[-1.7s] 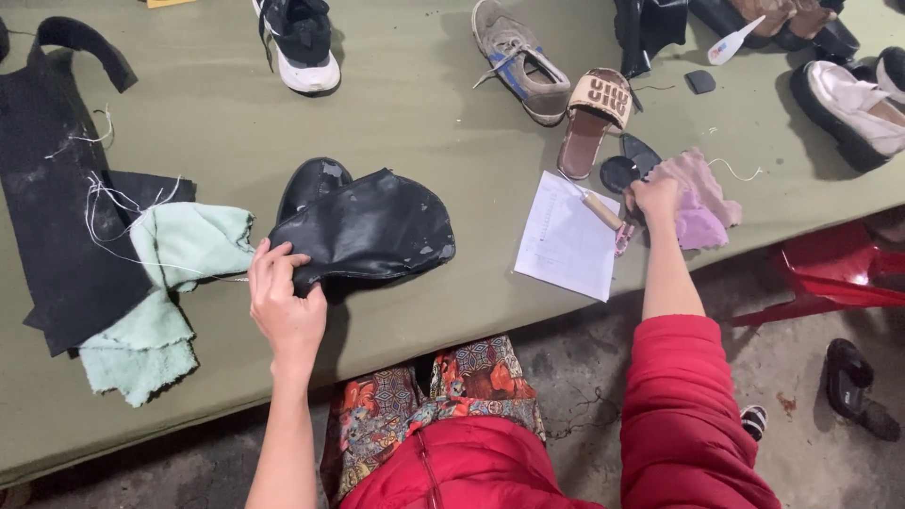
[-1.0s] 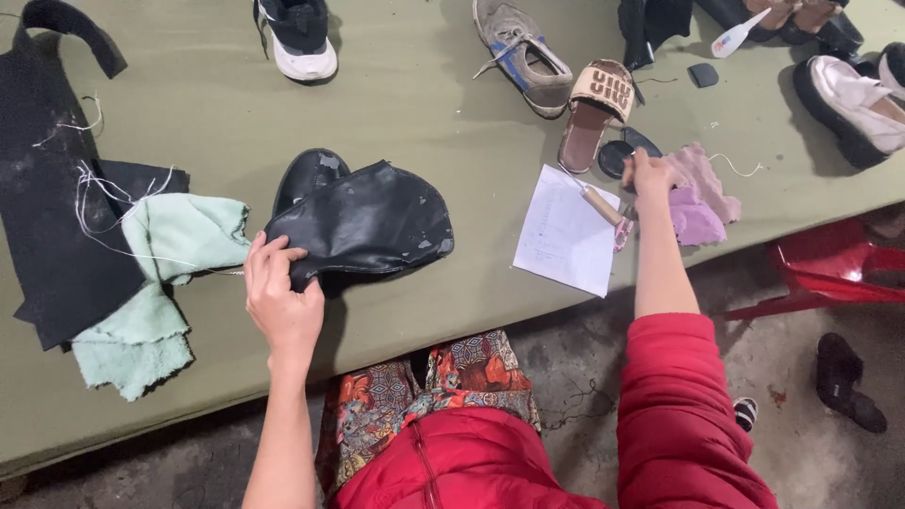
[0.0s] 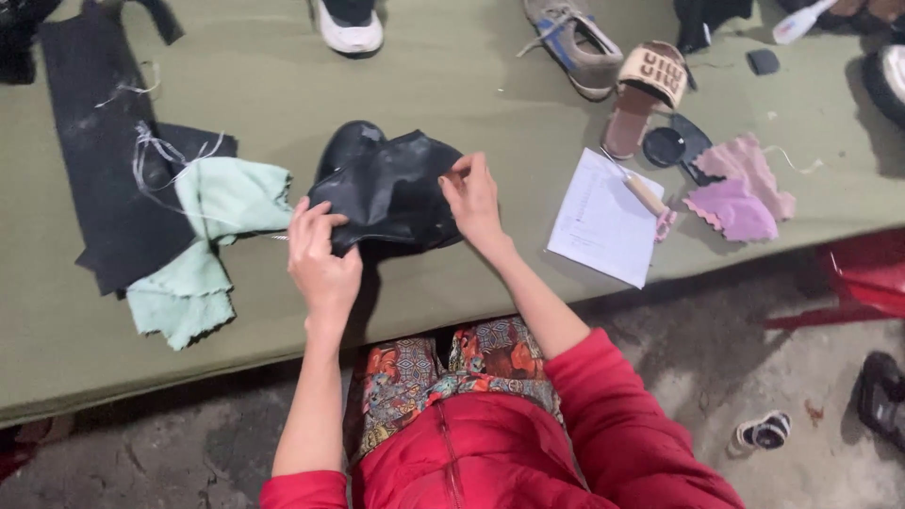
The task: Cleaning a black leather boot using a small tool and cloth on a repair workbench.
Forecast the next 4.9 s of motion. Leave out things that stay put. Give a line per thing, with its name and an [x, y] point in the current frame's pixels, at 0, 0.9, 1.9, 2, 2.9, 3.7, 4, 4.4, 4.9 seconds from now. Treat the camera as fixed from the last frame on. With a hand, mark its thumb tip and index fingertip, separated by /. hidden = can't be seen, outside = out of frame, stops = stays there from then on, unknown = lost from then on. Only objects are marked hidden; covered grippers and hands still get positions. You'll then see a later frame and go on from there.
small brown tool: [452, 177] hidden [427, 148] [395, 155] [460, 165] [392, 237] [499, 180] [464, 190] [335, 204]
left hand: [342, 240]/[342, 227] [353, 241]/[356, 235] [351, 236]/[361, 232] [351, 235]/[361, 231] [351, 235]/[359, 228] [354, 231]/[359, 228] [355, 233]/[361, 227] [353, 234]/[362, 225] [360, 271]/[287, 221]
right hand: [438, 187]/[445, 175] [409, 172]/[416, 171] [421, 136]/[429, 142] [400, 140]/[406, 143] [457, 155]/[465, 160] [408, 213]/[410, 208] [490, 176]/[497, 172] [457, 194]/[466, 173] [343, 181]/[341, 169]

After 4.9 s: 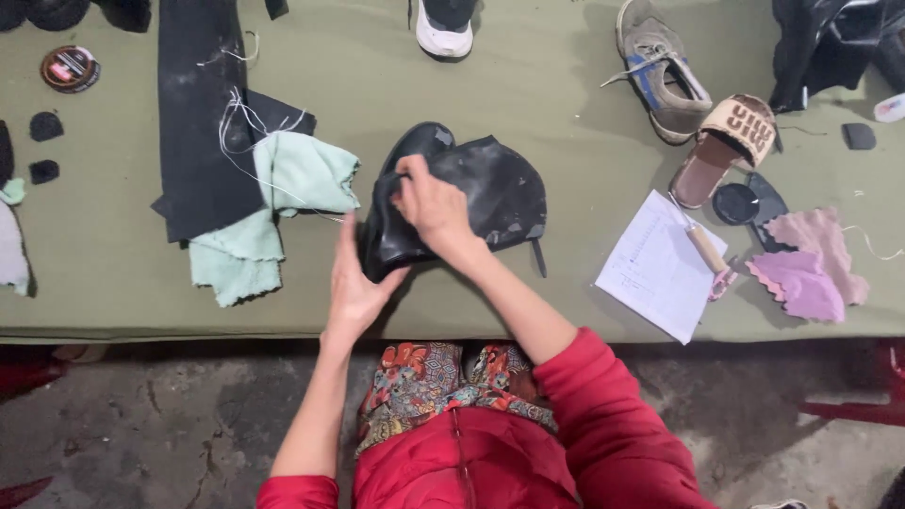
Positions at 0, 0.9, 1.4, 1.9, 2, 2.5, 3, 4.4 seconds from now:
black leather boot: [455, 198] [449, 188] [468, 191] [466, 203] [467, 205] [466, 206] [465, 205] [377, 140]
small brown tool: [397, 199] [544, 184] [559, 164] [468, 174] [479, 173] hidden hidden [500, 253]
left hand: [407, 269]/[349, 207] [396, 259]/[402, 202] [406, 235]/[422, 220] [411, 245]/[426, 219] [411, 244]/[426, 218] [415, 244]/[424, 218] [416, 242]/[425, 217] [327, 155]/[338, 99]
right hand: [410, 179]/[410, 167] [541, 189]/[546, 184] [556, 176]/[563, 164] [465, 182]/[472, 180] [476, 181]/[483, 179] [484, 190]/[487, 187] [480, 214]/[481, 210] [513, 244]/[512, 240]

